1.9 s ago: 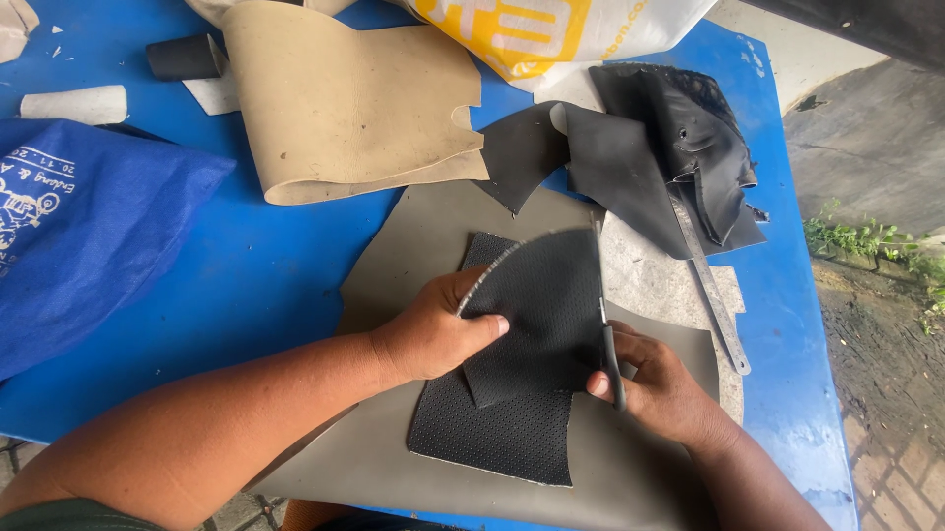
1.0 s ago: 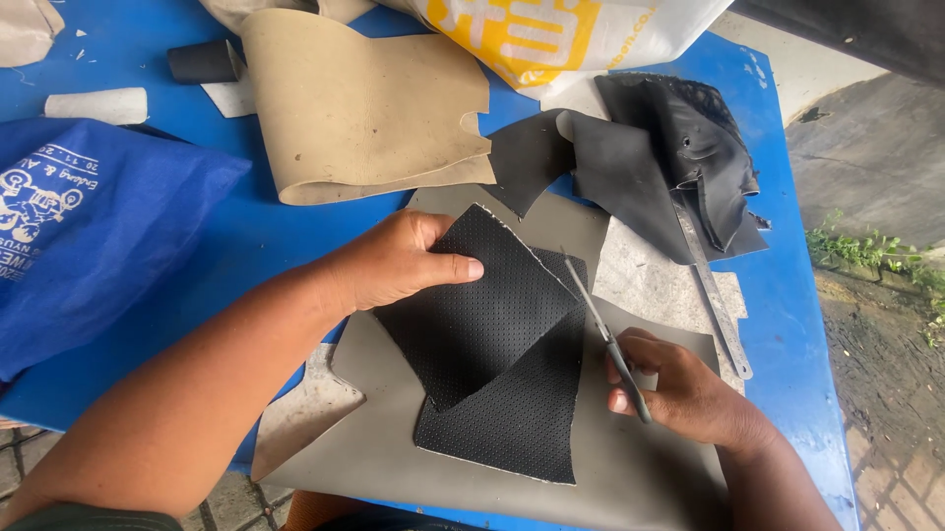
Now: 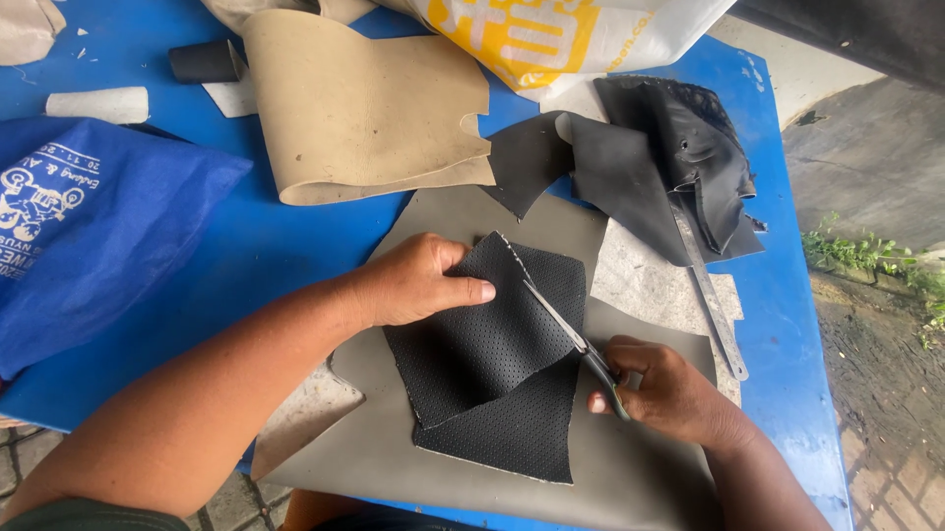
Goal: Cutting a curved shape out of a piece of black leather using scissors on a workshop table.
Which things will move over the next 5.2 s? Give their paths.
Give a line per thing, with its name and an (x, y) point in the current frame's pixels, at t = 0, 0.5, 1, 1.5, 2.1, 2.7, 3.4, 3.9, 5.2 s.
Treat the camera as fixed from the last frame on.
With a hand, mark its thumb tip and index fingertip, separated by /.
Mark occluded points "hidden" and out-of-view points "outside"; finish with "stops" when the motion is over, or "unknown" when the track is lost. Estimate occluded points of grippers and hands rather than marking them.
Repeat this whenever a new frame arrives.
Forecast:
black perforated leather piece: (478, 330) (477, 344) (471, 358) (473, 371) (470, 377) (471, 376) (477, 332) (477, 298) (475, 295)
scissors with black-green handles: (579, 342) (574, 341) (568, 341) (564, 345) (560, 346) (582, 332) (579, 322) (594, 321) (586, 322)
left hand: (486, 291)/(485, 296) (498, 303)/(468, 309) (513, 307)/(516, 310) (520, 325)/(505, 330) (521, 336)/(514, 338) (523, 327)/(511, 329) (462, 282)/(448, 256) (450, 258)/(471, 224) (450, 259)/(469, 224)
right hand: (587, 403)/(628, 394) (580, 403)/(620, 393) (573, 404)/(613, 394) (569, 404)/(618, 391) (565, 412)/(609, 393) (573, 388)/(586, 381) (577, 376)/(604, 349) (598, 382)/(625, 360) (606, 380)/(627, 364)

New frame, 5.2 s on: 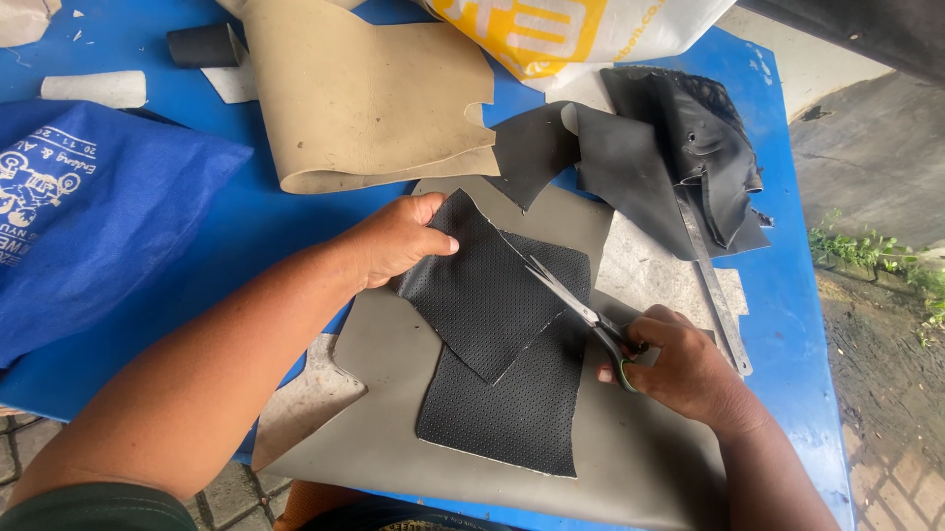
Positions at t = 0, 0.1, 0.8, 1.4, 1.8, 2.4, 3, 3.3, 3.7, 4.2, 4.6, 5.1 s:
black perforated leather piece: (480, 288) (481, 288) (497, 307) (509, 330) (513, 340) (512, 345) (494, 332) (452, 323) (459, 323) (459, 326) (458, 335) (461, 347)
scissors with black-green handles: (591, 316) (590, 313) (582, 316) (575, 320) (572, 319) (569, 323) (602, 302) (590, 321) (596, 327) (596, 330) (592, 333) (580, 330)
left hand: (455, 251)/(474, 215) (456, 252)/(476, 215) (483, 269)/(496, 233) (512, 276)/(517, 263) (523, 295)/(528, 286) (528, 305)/(518, 305) (512, 321)/(529, 278) (477, 278)/(490, 267) (472, 269)/(502, 261) (473, 273)/(492, 272) (495, 285)/(502, 277) (508, 296)/(510, 294)
right hand: (611, 374)/(632, 359) (612, 373)/(633, 357) (595, 370)/(623, 355) (575, 372)/(610, 360) (569, 372)/(616, 365) (565, 383)/(607, 369) (581, 357)/(610, 350) (590, 385)/(615, 359) (604, 392)/(637, 373) (610, 389)/(642, 374) (607, 391)/(641, 378) (590, 389)/(634, 378)

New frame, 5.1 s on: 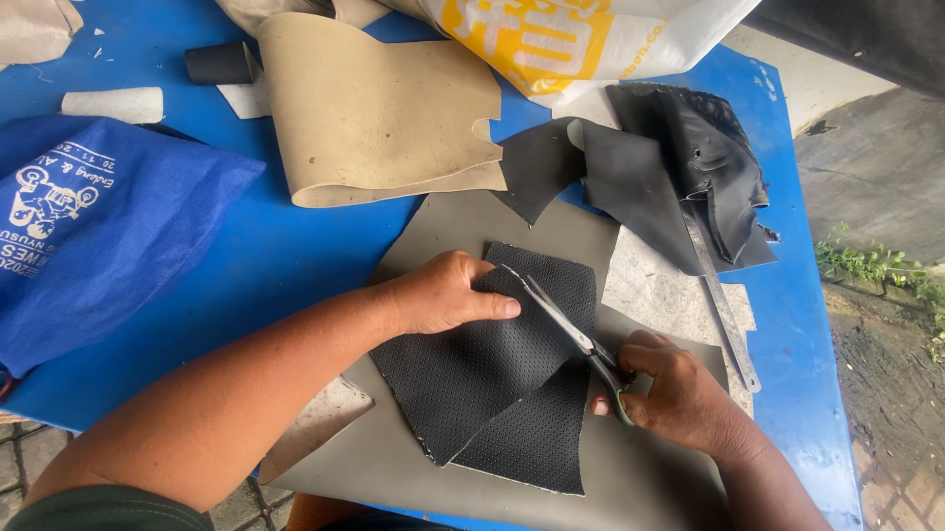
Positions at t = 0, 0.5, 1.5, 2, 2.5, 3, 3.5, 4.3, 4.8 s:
black perforated leather piece: (465, 360) (466, 374) (467, 379) (463, 386) (445, 385) (487, 351) (515, 360) (510, 368) (505, 367)
scissors with black-green handles: (585, 344) (575, 342) (569, 341) (568, 344) (596, 334) (594, 333) (582, 340) (576, 339) (568, 334)
left hand: (512, 309)/(515, 308) (525, 326)/(533, 317) (532, 319)/(532, 311) (532, 336)/(509, 337) (496, 311)/(519, 277) (498, 279)/(489, 247) (521, 306)/(528, 290) stops
right hand: (595, 404)/(639, 393) (577, 401)/(632, 387) (572, 397)/(629, 385) (574, 397)/(636, 385) (608, 394)/(631, 382) (599, 396)/(626, 381) (586, 404)/(618, 383) (578, 395)/(628, 385) (568, 387)/(619, 379)

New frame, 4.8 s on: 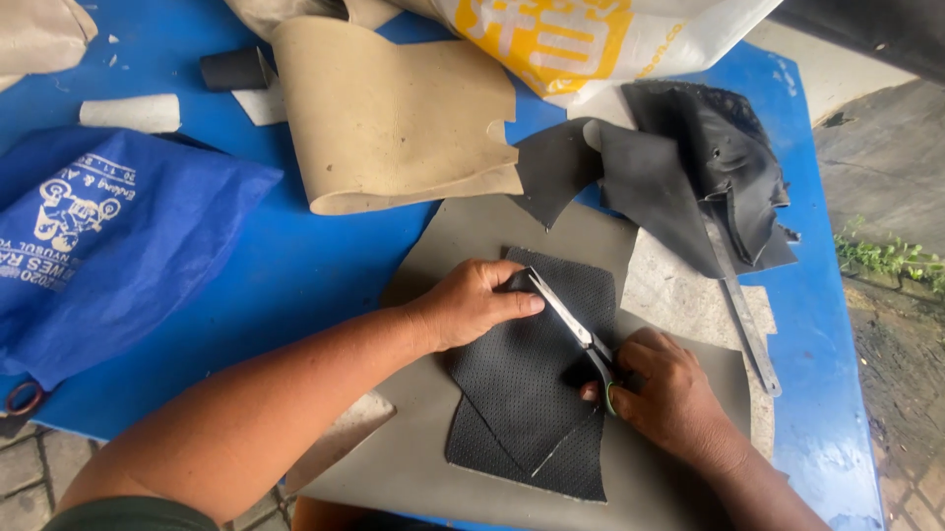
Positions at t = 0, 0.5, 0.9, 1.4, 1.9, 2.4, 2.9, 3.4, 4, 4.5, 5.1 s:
black perforated leather piece: (524, 373) (523, 383) (522, 393) (515, 370) (488, 342) (495, 329) (493, 323) (493, 330) (495, 347) (494, 349) (495, 366)
scissors with black-green handles: (585, 338) (580, 343) (578, 345) (618, 327) (619, 331) (618, 332) (626, 334) (622, 345) (612, 348) (608, 348) (594, 347)
left hand: (538, 306)/(543, 300) (543, 312)/(550, 310) (551, 335)/(559, 323) (499, 293)/(527, 253) (508, 303)/(520, 291) (520, 283)/(528, 281) (516, 280)/(527, 273) (516, 286)/(520, 284) (519, 302)/(523, 306) (519, 305)/(519, 307) (540, 316)/(550, 310)
right hand: (586, 391)/(637, 383) (576, 402)/(620, 381) (575, 402)/(622, 386) (606, 382)/(637, 371) (615, 389)/(650, 373) (621, 397)/(649, 368) (634, 398)/(659, 382) (633, 402)/(685, 389) (622, 409)/(668, 397) (618, 405)/(666, 397) (601, 406)/(646, 393)

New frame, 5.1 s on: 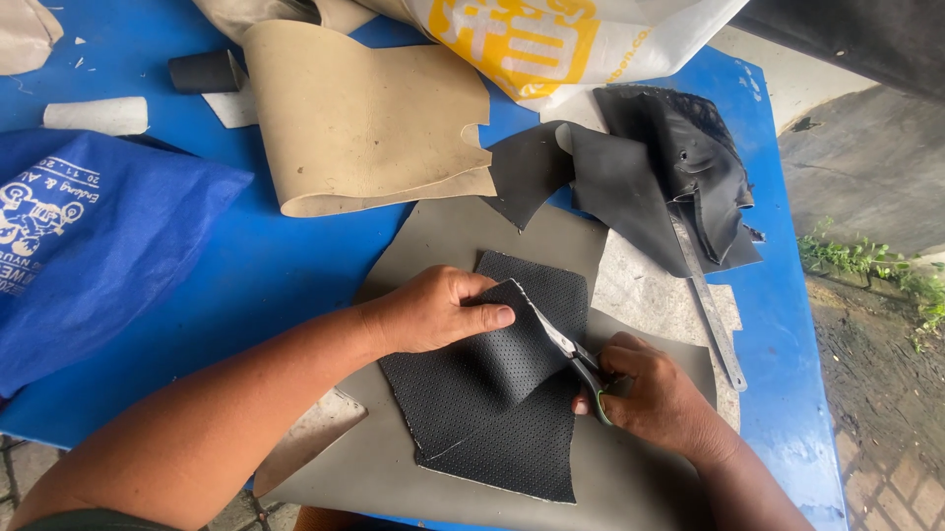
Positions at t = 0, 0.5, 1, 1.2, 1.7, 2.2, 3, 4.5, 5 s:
black perforated leather piece: (467, 366) (474, 358) (466, 352) (464, 360) (466, 367) (460, 371) (453, 380) (446, 355) (446, 359)
scissors with black-green handles: (567, 347) (570, 317) (571, 332) (569, 335) (559, 333) (553, 334) (545, 340) (574, 351) (565, 349)
left hand: (509, 316)/(521, 311) (509, 296)/(517, 295) (500, 301)/(507, 287) (506, 302)/(512, 291) (508, 304)/(516, 296) (510, 309)/(517, 303) (516, 322)/(521, 319) (484, 305)/(497, 293) (492, 306)/(505, 288)
right hand: (574, 405)/(617, 391) (567, 384)/(594, 349) (586, 389)/(603, 355) (587, 389)/(601, 354) (571, 385)/(597, 366) (568, 386)/(591, 371) (549, 392)/(582, 374) (589, 416)/(612, 397) (574, 406)/(601, 392)

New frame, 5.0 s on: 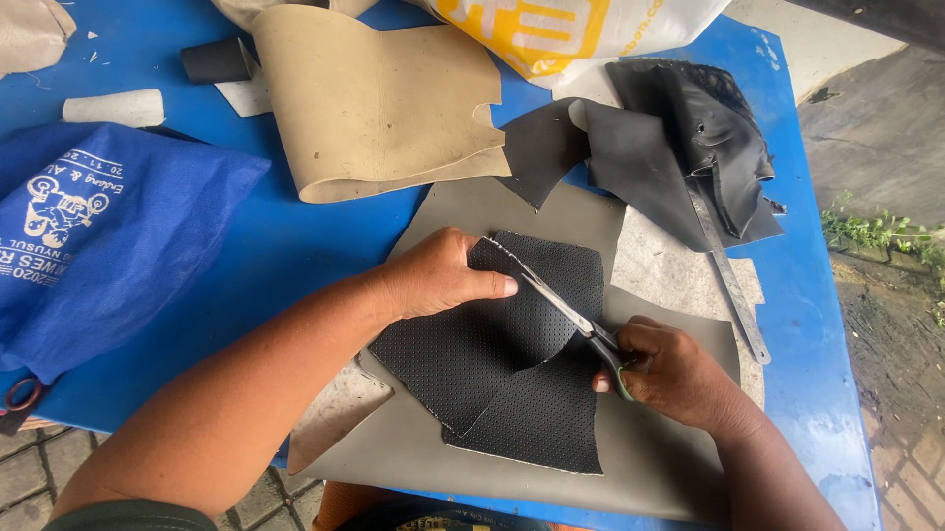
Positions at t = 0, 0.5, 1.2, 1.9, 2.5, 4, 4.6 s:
black perforated leather piece: (470, 336) (473, 348) (466, 354) (467, 353) (466, 354) (469, 362) (472, 362)
scissors with black-green handles: (585, 326) (575, 323) (570, 326) (567, 323) (573, 327) (568, 322) (567, 317)
left hand: (513, 282)/(525, 265) (521, 288)/(527, 273) (529, 302)/(537, 293) (529, 302)/(537, 299) (526, 300)/(536, 290) (528, 289)/(531, 295) (530, 287)/(531, 300)
right hand: (596, 382)/(623, 368) (582, 384)/(613, 363) (575, 390)/(612, 364) (574, 377)/(619, 366) (581, 390)/(614, 370) (575, 380)/(613, 361) (581, 369)/(610, 360)

